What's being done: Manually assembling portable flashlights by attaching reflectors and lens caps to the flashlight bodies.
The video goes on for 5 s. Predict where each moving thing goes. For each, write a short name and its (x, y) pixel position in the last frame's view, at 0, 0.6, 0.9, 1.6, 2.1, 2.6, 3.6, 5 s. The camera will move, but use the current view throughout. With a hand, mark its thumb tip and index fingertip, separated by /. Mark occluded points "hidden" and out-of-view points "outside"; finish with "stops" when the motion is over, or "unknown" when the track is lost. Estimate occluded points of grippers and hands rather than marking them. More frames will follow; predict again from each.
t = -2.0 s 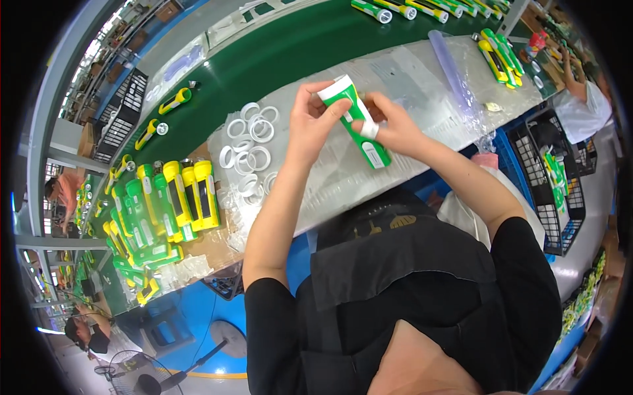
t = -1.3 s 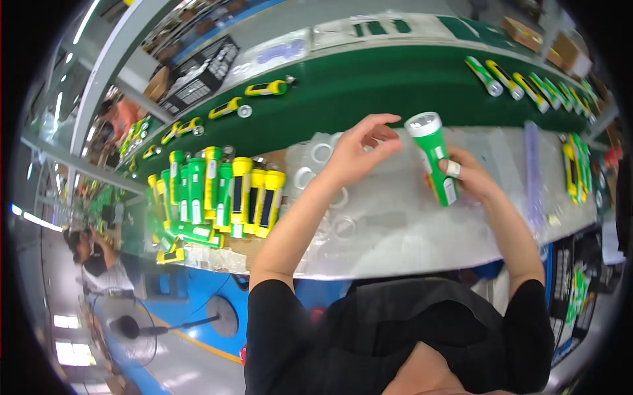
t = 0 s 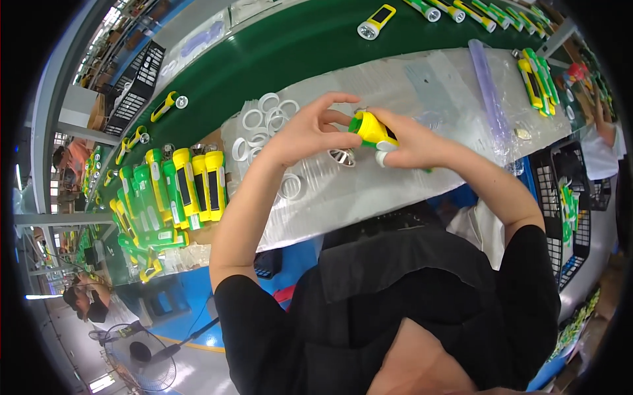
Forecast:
green and yellow flashlight: (384, 134) (394, 211) (396, 221) (387, 206) (399, 207) (432, 194) (378, 196) (383, 149)
white plastic lens ring: (289, 186) (289, 186) (289, 186) (289, 186) (289, 186) (289, 186) (289, 186) (389, 121)
clear plastic lens disc: hidden hidden hidden hidden hidden hidden (363, 163) (389, 122)
left hand: (359, 137)/(358, 103) (373, 185)/(366, 176) (380, 193)/(372, 202) (321, 174)/(325, 150) (390, 184)/(403, 166) (407, 136)/(406, 111) (362, 177)/(370, 150) (394, 156)/(391, 123)
right hand: (384, 158)/(362, 115) (379, 171)/(369, 169) (384, 176)/(370, 179) (364, 213)/(367, 174) (382, 195)/(376, 168) (440, 166)/(425, 152) (363, 168)/(348, 155) (405, 138)/(389, 107)

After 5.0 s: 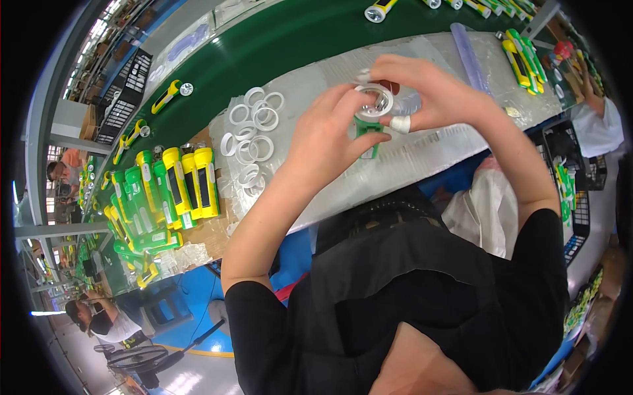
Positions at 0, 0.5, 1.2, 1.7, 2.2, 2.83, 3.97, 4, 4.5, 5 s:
green and yellow flashlight: (370, 130) (378, 125) (376, 124) (374, 126) (376, 129) (388, 106) (351, 2) stops
green and yellow flashlight: (166, 96) (166, 96) (166, 96) (166, 96) (166, 96) (166, 96) (222, 41) (228, 35) (371, 115) (409, 184)
white plastic lens ring: (373, 101) (388, 99) (383, 93) (377, 95) (377, 95) (387, 94) (366, 7) stops
clear plastic lens disc: (373, 102) (387, 99) (384, 91) (378, 93) (376, 94) (388, 93) hidden hidden hidden hidden
left hand: (381, 136)/(375, 103) (393, 123)/(382, 98) (398, 119)/(384, 95) (395, 120)/(381, 96) (391, 115)/(380, 94) (391, 130)/(358, 74) (226, 48)/(216, 22) (240, 39)/(222, 12) (380, 108)/(362, 64) (393, 149)/(404, 140)
right hand: (391, 117)/(372, 87) (400, 114)/(391, 88) (381, 118)/(397, 86) (370, 114)/(380, 83) (390, 103)/(402, 81) (386, 112)/(389, 79) (302, 33)/(301, 12) (291, 38)/(290, 15) (373, 146)/(368, 116) (377, 168)/(372, 144)

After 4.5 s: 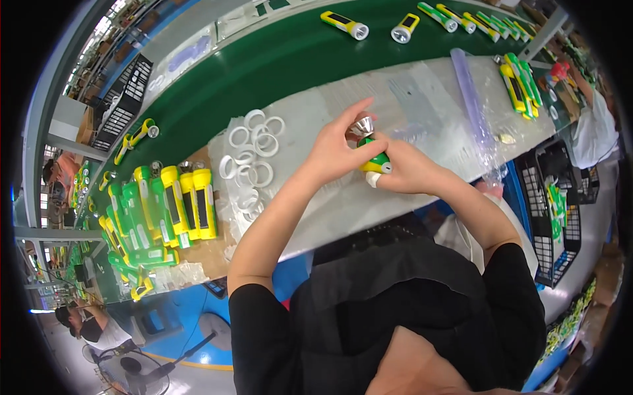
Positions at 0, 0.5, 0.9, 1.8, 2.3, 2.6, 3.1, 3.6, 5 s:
green and yellow flashlight: (374, 156) (408, 223) (427, 204) (393, 225) (360, 174) (357, 157) (357, 161) (360, 160) (375, 155)
white plastic lens ring: hidden hidden hidden hidden hidden (252, 186) (340, 126) (345, 138) (383, 129)
clear plastic lens disc: hidden hidden hidden (384, 196) (355, 147) (353, 130) (347, 131) (347, 139) (383, 126)
left hand: (380, 141)/(364, 95) (393, 187)/(402, 175) (395, 149)/(386, 119) (377, 206)/(386, 182) (266, 191)/(237, 171) (260, 194)/(243, 174) (346, 149)/(335, 134) (352, 168)/(349, 141) (394, 148)/(384, 125)
right hand: (371, 177)/(367, 146) (376, 201)/(370, 175) (418, 174)/(408, 160) (384, 205)/(364, 188) (352, 157)/(336, 137) (349, 137)/(338, 119) (342, 149)/(337, 122) (358, 149)/(343, 119) (385, 137)/(391, 113)

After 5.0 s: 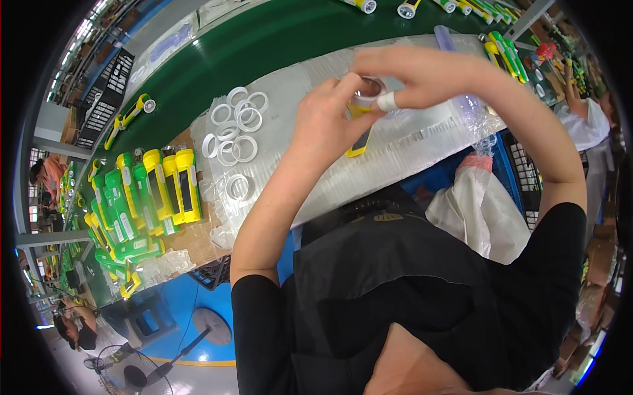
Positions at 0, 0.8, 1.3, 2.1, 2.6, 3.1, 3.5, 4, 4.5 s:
green and yellow flashlight: (360, 126) (364, 119) (337, 89) (354, 7) stops
green and yellow flashlight: (189, 185) (189, 185) (189, 185) (213, 131) (378, 169) (389, 185) (404, 168) (404, 169) (370, 191)
white plastic lens ring: (368, 90) (376, 93) (343, 70) (361, 15) stops
clear plastic lens disc: hidden hidden hidden hidden hidden hidden hidden (392, 130) (355, 162)
left hand: (380, 111)/(369, 88) (387, 117)/(369, 68) (352, 113)/(323, 79) (227, 138)/(192, 120) (331, 97)/(358, 100) (410, 187)/(404, 139) (391, 117)/(385, 92) (387, 137)/(391, 106) (349, 167)/(362, 148)
right hand: (371, 97)/(376, 76) (377, 102)/(379, 82) (339, 68)/(334, 65) (279, 96)/(277, 87) (372, 162)/(353, 142) (379, 160)/(367, 138) (412, 134)/(392, 126) (411, 138)/(386, 130) (353, 169)/(338, 147)

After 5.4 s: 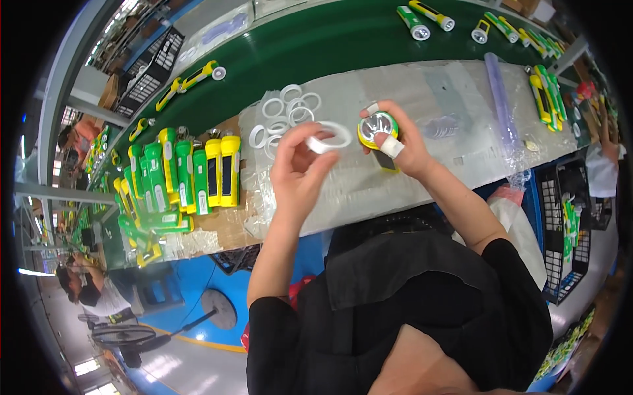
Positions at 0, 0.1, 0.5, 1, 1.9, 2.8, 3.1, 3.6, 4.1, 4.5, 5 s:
green and yellow flashlight: (383, 143) (389, 144) (404, 140) (420, 146) (424, 149) (418, 161) (373, 121) (395, 17) (414, 22) stops
green and yellow flashlight: (229, 171) (229, 171) (229, 171) (229, 171) (229, 171) (229, 171) (229, 171) (233, 159) (363, 145) (426, 192) (439, 186)
white plastic lens ring: (328, 137) (357, 122) (382, 118) (423, 114) (436, 120) (454, 129) (394, 105) (407, 29) (425, 32) stops
clear plastic lens disc: (377, 126) (382, 122) (384, 120) (417, 114) (426, 115) hidden hidden hidden hidden hidden hidden
left hand: (335, 153)/(317, 127) (362, 142)/(345, 125) (390, 146)/(380, 121) (411, 153)/(413, 119) (432, 139)/(419, 117) (444, 197)/(436, 112) (397, 143)/(373, 98) (244, 169)/(226, 150) (366, 161)/(347, 127) (413, 126)/(428, 130) (430, 138)/(435, 126)
right hand: (373, 132)/(364, 113) (375, 132)/(368, 111) (390, 129)/(377, 104) (424, 131)/(423, 100) (428, 146)/(433, 108) (471, 132)/(452, 92) (390, 99)/(386, 93) (410, 29)/(416, 17) (349, 131)/(354, 105) (413, 185)/(393, 165) (439, 155)/(423, 143)

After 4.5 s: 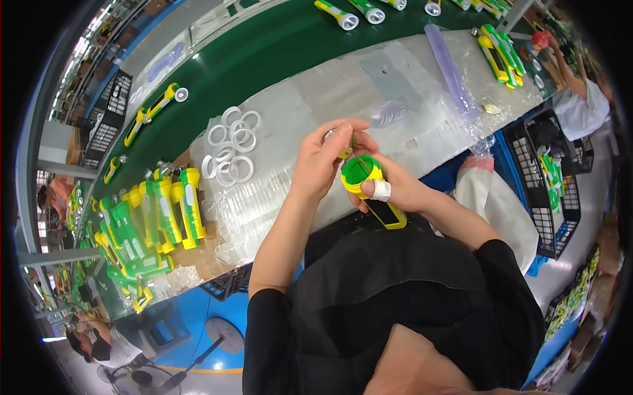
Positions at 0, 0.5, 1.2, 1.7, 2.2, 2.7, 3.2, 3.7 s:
green and yellow flashlight: (374, 190) (390, 178) (387, 181) (339, 194) (324, 141) (329, 144) (340, 145) (346, 142)
white plastic lens ring: (240, 169) (240, 169) (240, 169) (240, 169) (250, 153) (304, 121) (343, 114) (350, 110)
clear plastic lens disc: hidden hidden (371, 153) (329, 167) (322, 119) (318, 123) (345, 113) (351, 109)
left hand: (346, 124)/(366, 123) (368, 132)/(375, 117) (360, 161)/(371, 135) (326, 179)/(330, 153) (264, 161)/(245, 136) (312, 146)/(308, 123) (348, 144)/(342, 115) (361, 135)/(352, 111)
right hand: (359, 185)/(340, 167) (383, 146)/(368, 137) (376, 158)/(358, 145) (327, 165)/(314, 149) (316, 128)/(306, 109) (315, 137)/(305, 108) (362, 126)/(342, 95) (366, 125)/(355, 102)

